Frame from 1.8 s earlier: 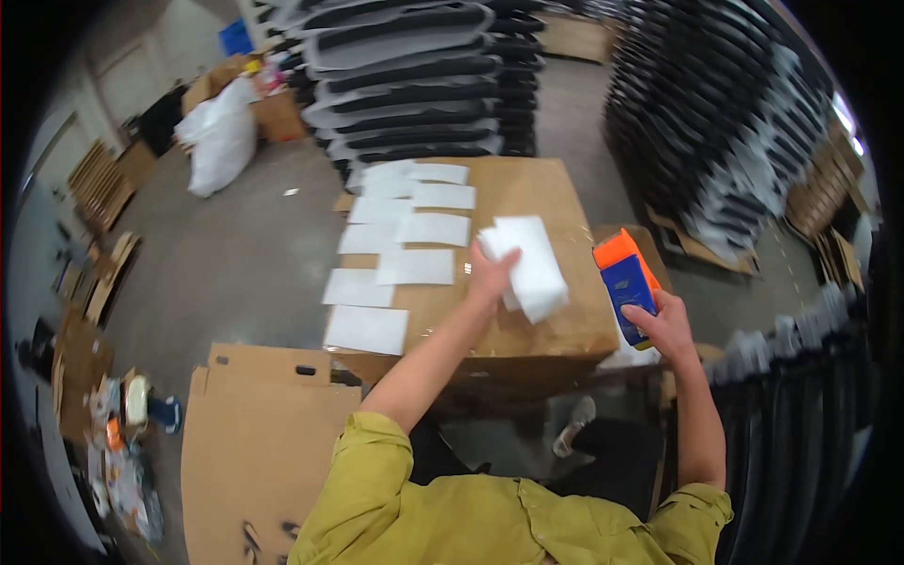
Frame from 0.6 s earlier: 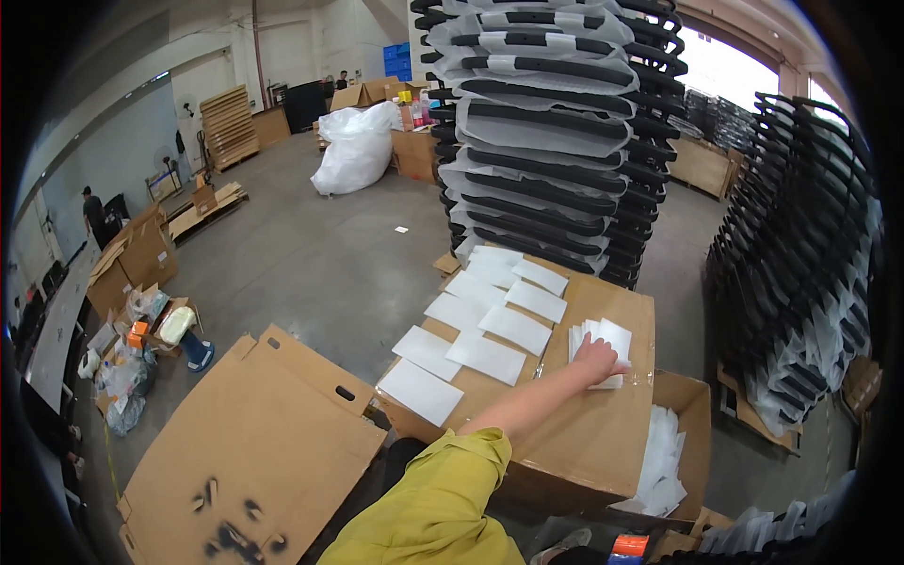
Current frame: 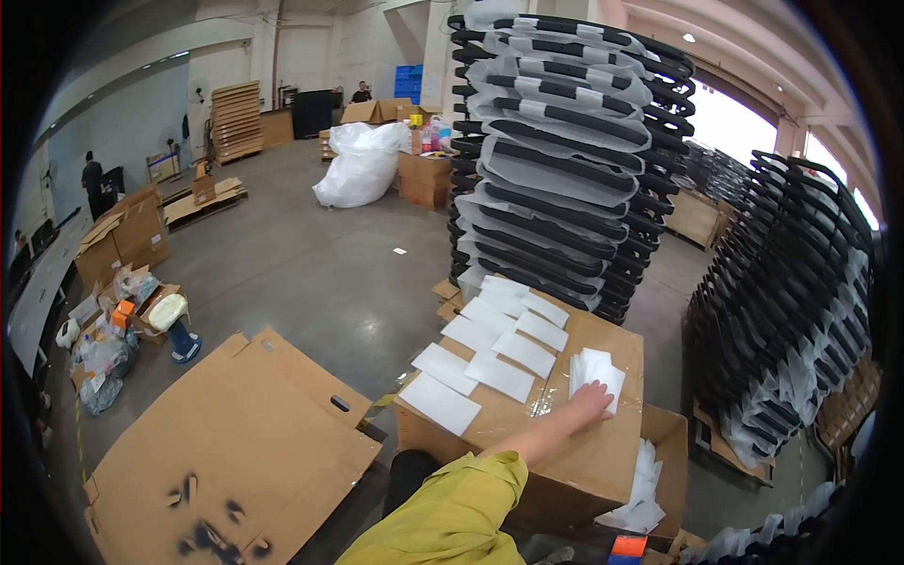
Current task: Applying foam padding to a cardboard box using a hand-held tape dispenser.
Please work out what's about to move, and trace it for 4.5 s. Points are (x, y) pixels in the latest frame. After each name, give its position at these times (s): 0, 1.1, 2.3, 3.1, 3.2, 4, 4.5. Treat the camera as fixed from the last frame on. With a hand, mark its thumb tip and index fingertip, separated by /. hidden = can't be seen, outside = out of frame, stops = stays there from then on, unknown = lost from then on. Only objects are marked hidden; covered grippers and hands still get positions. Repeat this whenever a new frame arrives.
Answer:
blue and orange tape dispenser: (627, 551) outside outside outside outside outside (571, 553)
left hand: (606, 417)/(607, 402) (611, 510)/(603, 513) (579, 480)/(563, 484) (560, 530)/(561, 535) (561, 528)/(560, 531) (558, 504)/(555, 504) (565, 553)/(586, 542)

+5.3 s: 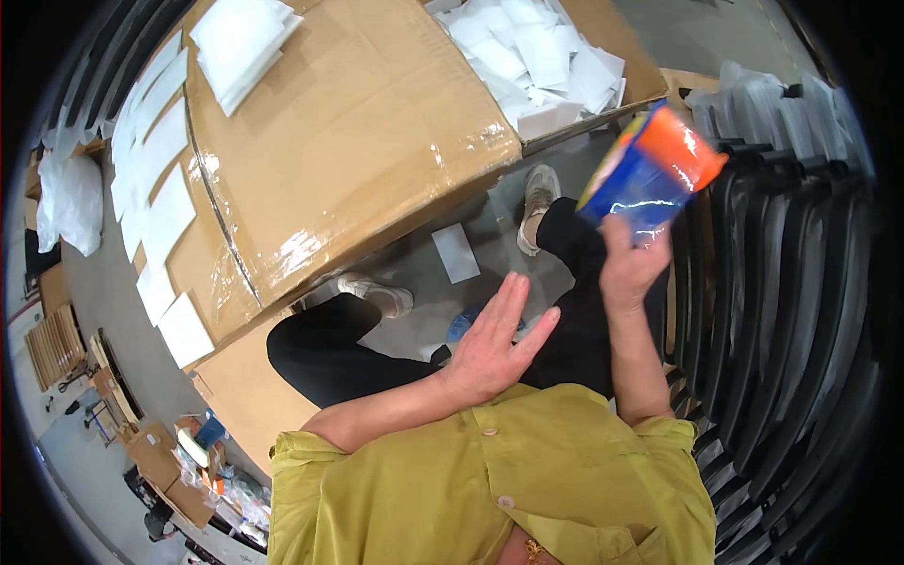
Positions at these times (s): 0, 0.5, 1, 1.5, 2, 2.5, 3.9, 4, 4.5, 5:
blue and orange tape dispenser: (650, 177) (675, 182) (666, 181) (654, 182) (539, 199) (498, 258) (386, 243) (388, 266) (404, 250) (442, 279)
white foam sheet: (455, 253) (434, 246) (399, 235) (330, 214) (292, 167) (285, 169) (285, 169) (285, 169) (291, 169) (255, 234)
left hand: (528, 340)/(549, 310) (481, 213)/(479, 196) (496, 274)/(501, 266) (259, 227)/(241, 172) (272, 208)/(200, 156) (498, 344)/(483, 316) (274, 128)/(276, 131) (274, 130)/(275, 132) (280, 138)/(275, 143) (309, 263)/(345, 261)
right hand: (602, 215)/(628, 196) (628, 228)/(668, 195) (621, 220)/(652, 189) (608, 223)/(640, 204) (509, 296)/(526, 245) (483, 368)/(515, 304) (404, 282)/(430, 252) (399, 304)/(423, 264) (412, 279)/(435, 251) (456, 302)/(466, 281)

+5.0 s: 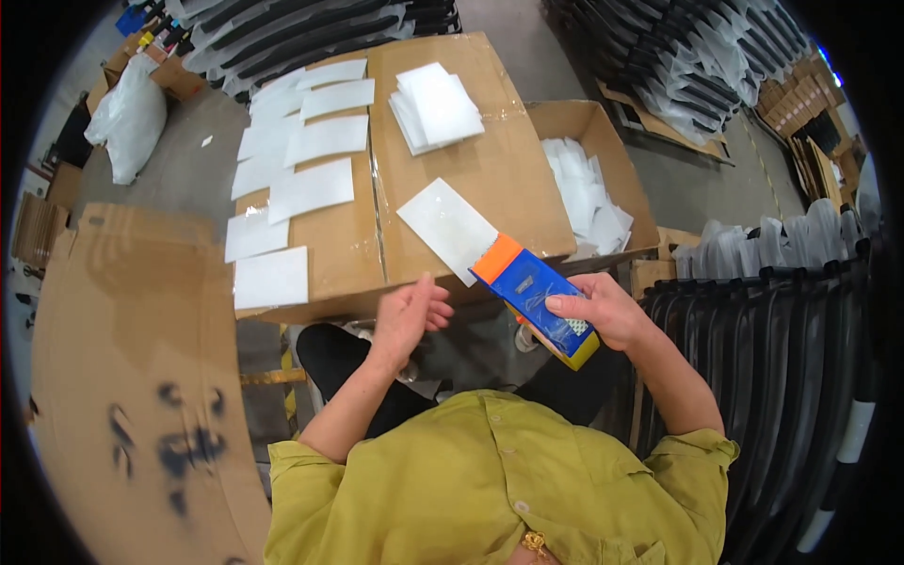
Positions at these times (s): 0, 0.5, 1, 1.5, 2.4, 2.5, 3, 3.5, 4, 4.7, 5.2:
blue and orange tape dispenser: (535, 297) (538, 357) (554, 391) (555, 352) (567, 361) (567, 358) (568, 353) (584, 369) (556, 388) (530, 360) (528, 348)
white foam sheet: (448, 229) (470, 248) (466, 252) (608, 533) (353, 225) stops
left hand: (429, 274)/(440, 289) (487, 260)/(490, 256) (486, 264)/(489, 256) (557, 407)/(563, 412) (441, 212)/(417, 174) (465, 176)/(452, 139) (458, 121)/(459, 109) (557, 285)/(542, 264) (550, 315)/(543, 336) (488, 193)/(482, 191) (458, 211)/(447, 212)
right hand: (548, 303)/(540, 307) (553, 389)/(549, 376) (569, 434)/(571, 418) (579, 345)/(559, 351) (586, 361)/(571, 364) (584, 357)/(569, 358) (586, 359)/(574, 363) (597, 407)/(587, 385) (566, 432)/(566, 406) (541, 392)/(531, 382) (540, 369)/(529, 369)

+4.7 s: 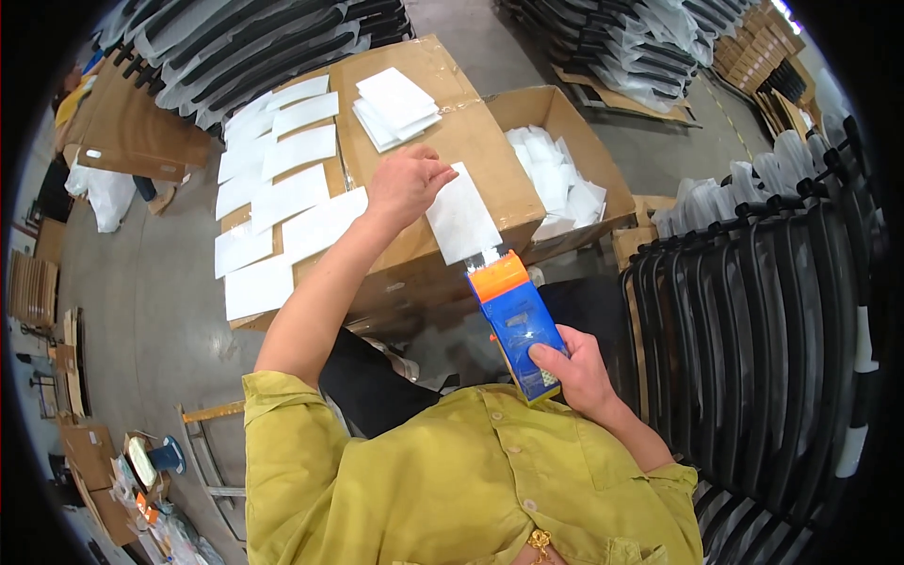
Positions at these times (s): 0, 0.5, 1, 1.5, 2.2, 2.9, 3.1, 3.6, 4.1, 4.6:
blue and orange tape dispenser: (517, 323) (515, 315) (523, 335) (551, 367) (566, 325) (564, 306) (561, 312) (548, 305) (548, 303) (556, 325)
white foam sheet: (460, 215) (463, 219) (457, 221) (598, 310) (294, 85) (343, 73) (286, 15) (367, 54) (367, 63) (367, 63)
left hand: (452, 175)/(448, 176) (426, 195)/(417, 200) (478, 245)/(479, 243) (532, 308)/(538, 303) (300, 86)/(317, 73) (349, 76)/(359, 68) (299, 24)/(312, 20) (364, 67)/(352, 56) (434, 86)/(398, 72) (428, 110)/(427, 99)
right hand: (532, 352)/(523, 347) (530, 333)/(521, 337) (540, 365)/(535, 355) (571, 359)/(552, 354) (586, 328)/(573, 330) (582, 315)/(568, 318) (580, 317)/(567, 322) (564, 317)/(561, 328) (563, 319)/(554, 324) (571, 340)/(561, 342)

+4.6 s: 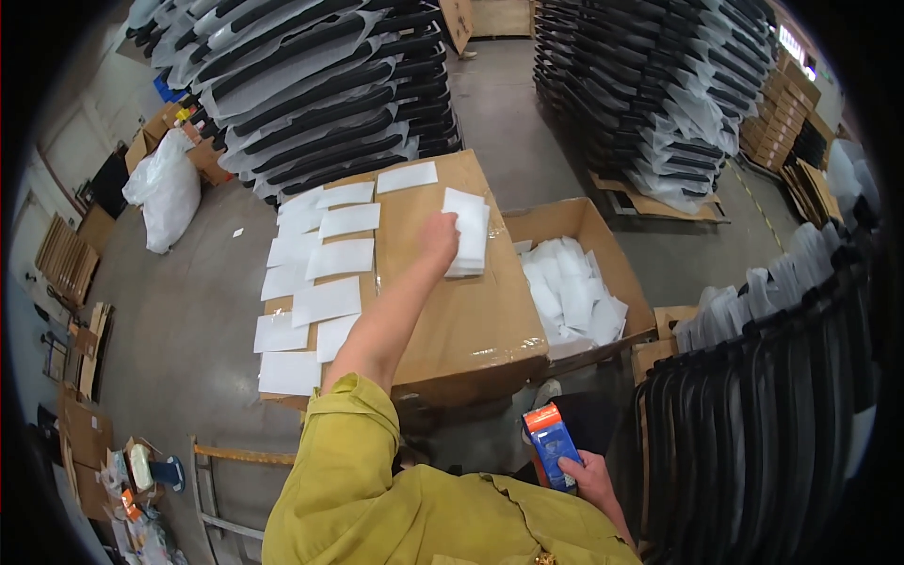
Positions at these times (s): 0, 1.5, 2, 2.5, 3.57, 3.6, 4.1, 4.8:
blue and orange tape dispenser: (551, 446) (523, 480) (515, 476) (512, 474) (492, 434) (493, 436) (501, 465) (536, 448)
white foam sheet: (465, 215) (440, 363) (440, 363) (440, 363) (440, 360) (438, 364) (442, 335) (377, 202)
left hand: (459, 235)/(458, 224) (498, 441)/(496, 447) (488, 432)/(486, 441) (452, 335)/(452, 345) (423, 366)/(439, 391) (430, 379)/(450, 406) (449, 353)/(457, 354) (365, 223)/(364, 196)
right hand: (561, 461)/(554, 461) (534, 521)/(537, 493) (526, 517)/(530, 488) (522, 505)/(523, 490) (503, 451)/(502, 453) (503, 454)/(502, 456) (514, 491)/(512, 480) (548, 447)/(537, 450)

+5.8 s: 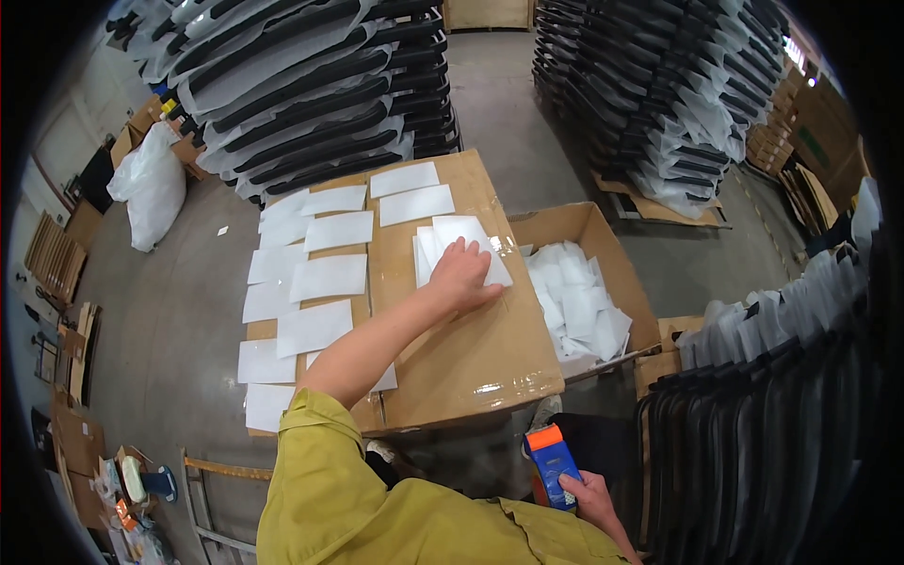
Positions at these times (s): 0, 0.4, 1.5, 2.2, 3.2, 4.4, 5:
blue and orange tape dispenser: (552, 465) (556, 486) (548, 507) (524, 460) (537, 516) (547, 476) (545, 474)
white foam sheet: (473, 247) (472, 245) (478, 371) (471, 381) (471, 364) (376, 217) (427, 181)
left hand: (498, 291)/(479, 269) (489, 273)/(487, 260) (489, 393)/(484, 396) (444, 395)/(437, 388) (483, 397)/(486, 393) (378, 226)/(389, 225) (385, 221)/(392, 201)
right hand: (563, 478)/(553, 479) (565, 503)/(556, 502) (557, 541)/(556, 524) (536, 473)/(528, 470) (544, 551)/(550, 533) (563, 481)/(553, 483) (562, 480)/(549, 480)

